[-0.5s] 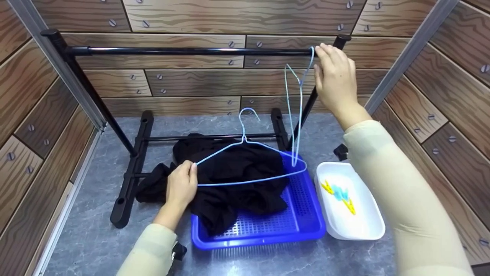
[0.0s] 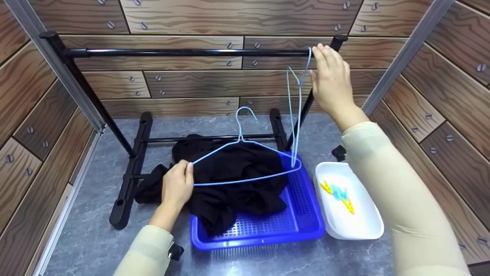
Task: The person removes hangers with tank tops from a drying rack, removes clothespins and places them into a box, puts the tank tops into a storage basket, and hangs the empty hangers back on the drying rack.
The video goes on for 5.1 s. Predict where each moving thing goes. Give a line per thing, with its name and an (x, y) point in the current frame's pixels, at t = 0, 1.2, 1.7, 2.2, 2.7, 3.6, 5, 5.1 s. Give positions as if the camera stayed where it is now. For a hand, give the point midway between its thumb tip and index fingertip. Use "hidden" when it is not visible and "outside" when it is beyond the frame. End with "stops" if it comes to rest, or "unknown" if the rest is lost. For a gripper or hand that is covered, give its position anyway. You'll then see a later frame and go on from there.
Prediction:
light blue wire hanger: (243, 161) (226, 122) (231, 103) (237, 92) (247, 93) (252, 103) stops
left hand: (199, 169) (177, 140) (182, 127) (191, 120) (203, 120) (216, 134) (216, 144) (212, 144)
right hand: (317, 65) (317, 65) (317, 66) (317, 65) (317, 66) (318, 65) (320, 77) (318, 83)

